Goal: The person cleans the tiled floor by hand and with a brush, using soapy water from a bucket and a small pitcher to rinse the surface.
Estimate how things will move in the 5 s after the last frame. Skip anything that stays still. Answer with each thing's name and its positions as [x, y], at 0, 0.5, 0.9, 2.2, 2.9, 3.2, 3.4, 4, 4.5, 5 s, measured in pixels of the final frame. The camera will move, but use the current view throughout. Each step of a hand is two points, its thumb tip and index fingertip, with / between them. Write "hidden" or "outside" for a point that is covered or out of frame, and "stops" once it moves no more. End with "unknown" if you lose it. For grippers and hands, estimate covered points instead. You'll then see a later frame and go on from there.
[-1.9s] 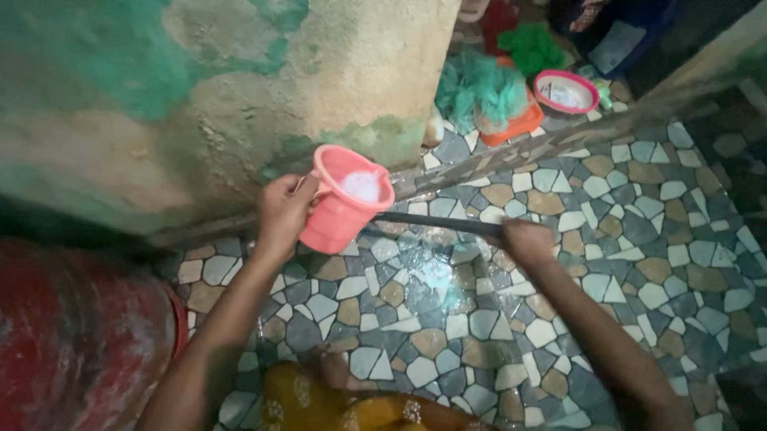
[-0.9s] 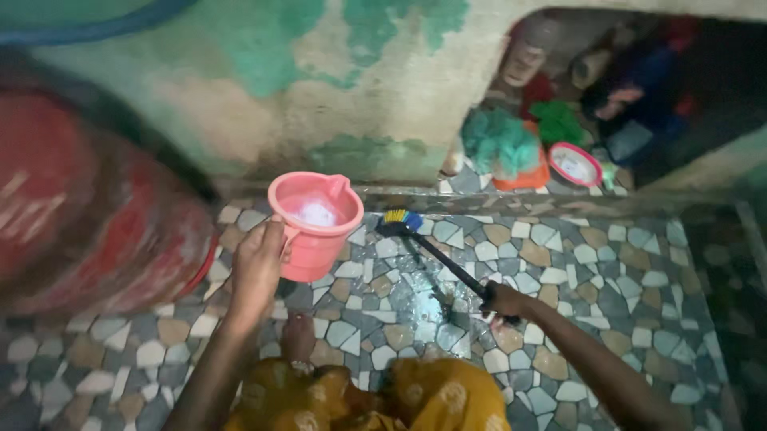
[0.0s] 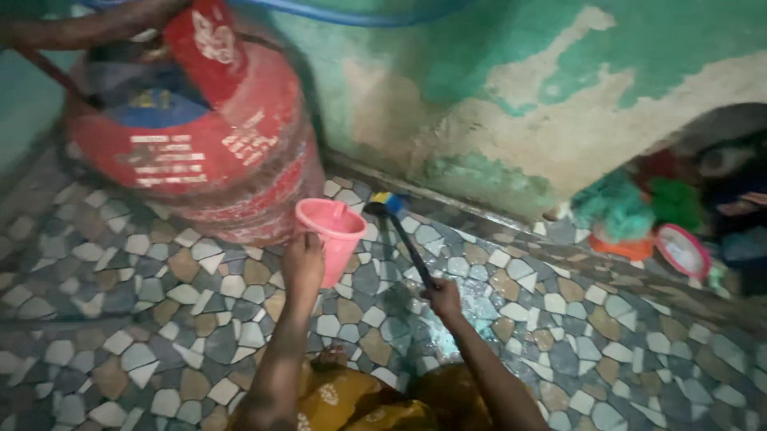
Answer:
pink plastic pitcher: [332, 239] [358, 216] [340, 205] [341, 206] [356, 205] [359, 204] [374, 198] [400, 206] [419, 205] [438, 217]
long-handled black scrub brush: [407, 245] [413, 237] [405, 233] [467, 257] [429, 235] [498, 263] [442, 236] [439, 245] [454, 253] [547, 290]
left hand: [312, 236]/[316, 243] [355, 179]/[344, 185] [321, 219]/[327, 223] [313, 217]/[325, 214] [331, 211]/[339, 214] [334, 211]/[341, 207] [354, 202]/[361, 202] [376, 205]/[383, 212] [392, 206]/[398, 209] [409, 214]/[414, 216]
right hand: [423, 293]/[427, 290] [433, 292]/[439, 282] [427, 275]/[430, 272] [497, 304]/[497, 292] [461, 268]/[462, 256] [537, 316]/[538, 298] [478, 272]/[475, 259] [474, 283]/[475, 273] [484, 293]/[483, 292] [580, 342]/[579, 333]

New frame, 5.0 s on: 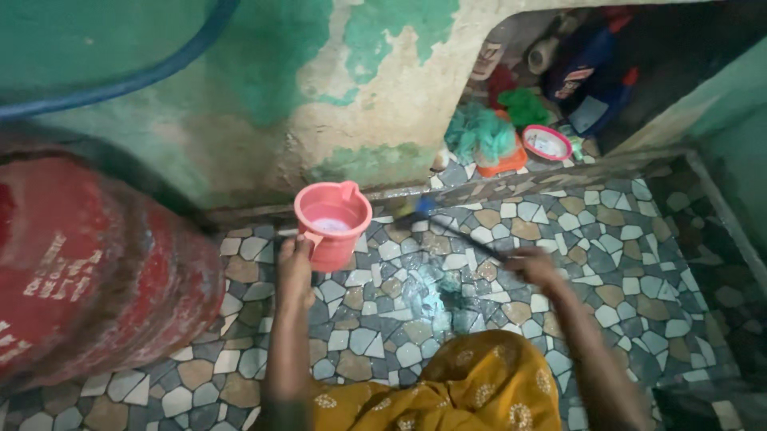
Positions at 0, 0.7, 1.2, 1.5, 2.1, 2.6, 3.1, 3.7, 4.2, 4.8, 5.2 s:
pink plastic pitcher: [332, 225] [342, 218] [316, 234] [278, 254] [360, 218] [375, 225] [412, 221] [460, 217] [451, 210] [443, 213] [442, 209]
long-handled black scrub brush: [460, 235] [425, 239] [432, 258] [395, 259] [415, 276] [498, 256] [540, 267] [560, 296] [471, 237] [503, 226] [432, 257]
left hand: [302, 237]/[310, 235] [318, 227]/[327, 232] [279, 235]/[276, 237] [272, 235]/[263, 245] [337, 209]/[340, 217] [358, 213]/[357, 221] [394, 208]/[395, 216] [445, 201]/[444, 209] [439, 199]/[435, 203] [427, 201]/[423, 210] [423, 196]/[421, 206]
right hand: [504, 264]/[501, 256] [467, 263]/[464, 253] [489, 278]/[484, 267] [436, 281]/[442, 274] [453, 308]/[448, 298] [514, 292]/[514, 297] [544, 306]/[545, 307] [554, 339]/[561, 352] [452, 264]/[444, 263] [485, 239]/[471, 248] [424, 282]/[403, 291]

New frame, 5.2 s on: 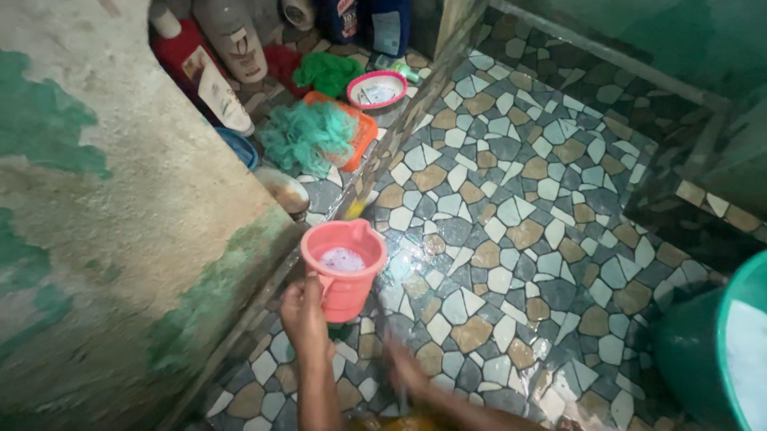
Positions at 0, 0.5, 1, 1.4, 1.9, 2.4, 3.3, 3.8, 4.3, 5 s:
pink plastic pitcher: [343, 268] [330, 279] [331, 275] [340, 274] [340, 276] [344, 265] [360, 256] [384, 234] [373, 266] [363, 248]
long-handled black scrub brush: [378, 293] [377, 271] [380, 257] [378, 317] [359, 316] [410, 264] [513, 231] [454, 275] [524, 200] [464, 200]
left hand: [311, 276]/[319, 287] [295, 277]/[303, 289] [296, 274]/[305, 289] [308, 274]/[314, 285] [308, 275]/[314, 281] [311, 265]/[316, 275] [333, 259]/[336, 271] [425, 214]/[412, 222] [341, 289]/[347, 292] [347, 290]/[346, 282]
right hand: [392, 325]/[382, 351] [396, 325]/[385, 346] [391, 315]/[381, 328] [398, 363]/[395, 368] [358, 331]/[354, 353] [448, 321]/[452, 302] [545, 286]/[536, 277] [504, 315]/[524, 311] [573, 245]/[575, 244] [501, 248]/[506, 251]

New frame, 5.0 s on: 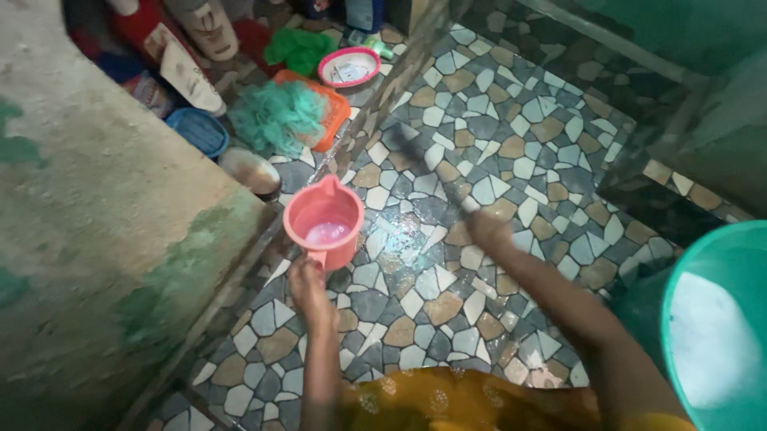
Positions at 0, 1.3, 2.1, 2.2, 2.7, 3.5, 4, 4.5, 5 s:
pink plastic pitcher: [325, 224] [370, 204] [420, 205] [419, 205] [381, 207] [268, 309] [277, 318] [237, 366] outside
long-handled black scrub brush: [434, 176] [429, 243] [560, 139] [614, 144] [469, 161] [461, 201] [435, 194] [355, 311] [408, 240]
left hand: [309, 264]/[308, 257] [353, 249]/[353, 247] [391, 249]/[396, 248] [389, 249]/[393, 247] [358, 258]/[362, 257] [252, 360]/[260, 359] [231, 367]/[238, 361] [251, 410]/[259, 401] outside
right hand: [468, 223]/[474, 226] [480, 260]/[490, 251] [566, 177]/[565, 173] [590, 172]/[594, 176] [508, 195]/[518, 191] [492, 245]/[499, 234] [472, 232]/[489, 229] [411, 308]/[393, 292] [436, 295]/[442, 288]

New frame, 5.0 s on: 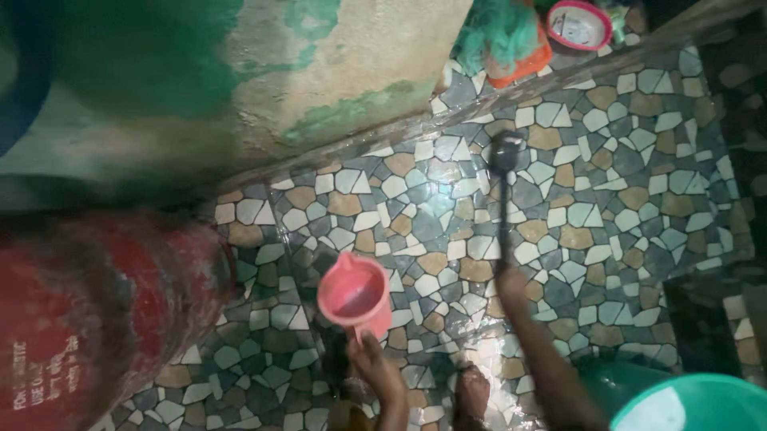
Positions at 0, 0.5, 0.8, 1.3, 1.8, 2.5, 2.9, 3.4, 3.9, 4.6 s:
pink plastic pitcher: [356, 297] [380, 326] [439, 300] [463, 276] [397, 362] [407, 420] outside outside [327, 416] [259, 373]
long-handled black scrub brush: [505, 210] [505, 251] [467, 272] [528, 291] [628, 281] [572, 245] [393, 280] [349, 363] [319, 342] [321, 299]
left hand: [367, 334]/[354, 328] [381, 365]/[373, 359] [453, 306]/[446, 303] [446, 311]/[439, 309] [403, 399]/[406, 389] outside outside outside outside [261, 410]/[271, 399]
right hand: [494, 262]/[499, 260] [516, 310]/[521, 290] [481, 336]/[484, 320] [519, 344]/[524, 336] [584, 325]/[600, 310] [553, 299]/[563, 275] [449, 307]/[442, 284] [388, 409]/[389, 385] [380, 415]/[381, 397] [346, 341]/[348, 329]

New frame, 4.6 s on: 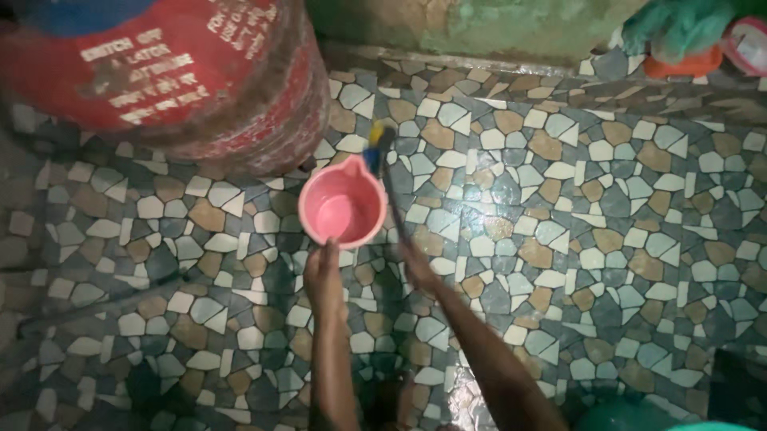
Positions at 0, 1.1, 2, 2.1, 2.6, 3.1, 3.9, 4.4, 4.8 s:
pink plastic pitcher: [343, 204] [454, 168] [538, 166] [542, 167] [473, 148] [441, 161] [539, 187] [569, 205] [612, 218]
long-handled black scrub brush: [391, 198] [656, 247] [531, 237] [462, 239] [593, 186] [555, 180] [712, 295] [639, 295] [552, 260]
left hand: [333, 237]/[338, 239] [423, 188]/[432, 193] [511, 186]/[511, 194] [516, 186]/[516, 196] [457, 178]/[461, 190] [414, 183]/[419, 197] [517, 186]/[523, 190] [546, 192]/[546, 201] [589, 206]/[584, 211]
right hand: [400, 246]/[400, 242] [642, 290]/[648, 290] [556, 287]/[558, 283] [514, 285]/[519, 278] [546, 248]/[551, 241] [538, 239]/[550, 245] [678, 325]/[678, 341] [657, 361]/[653, 342] [560, 300]/[571, 304]

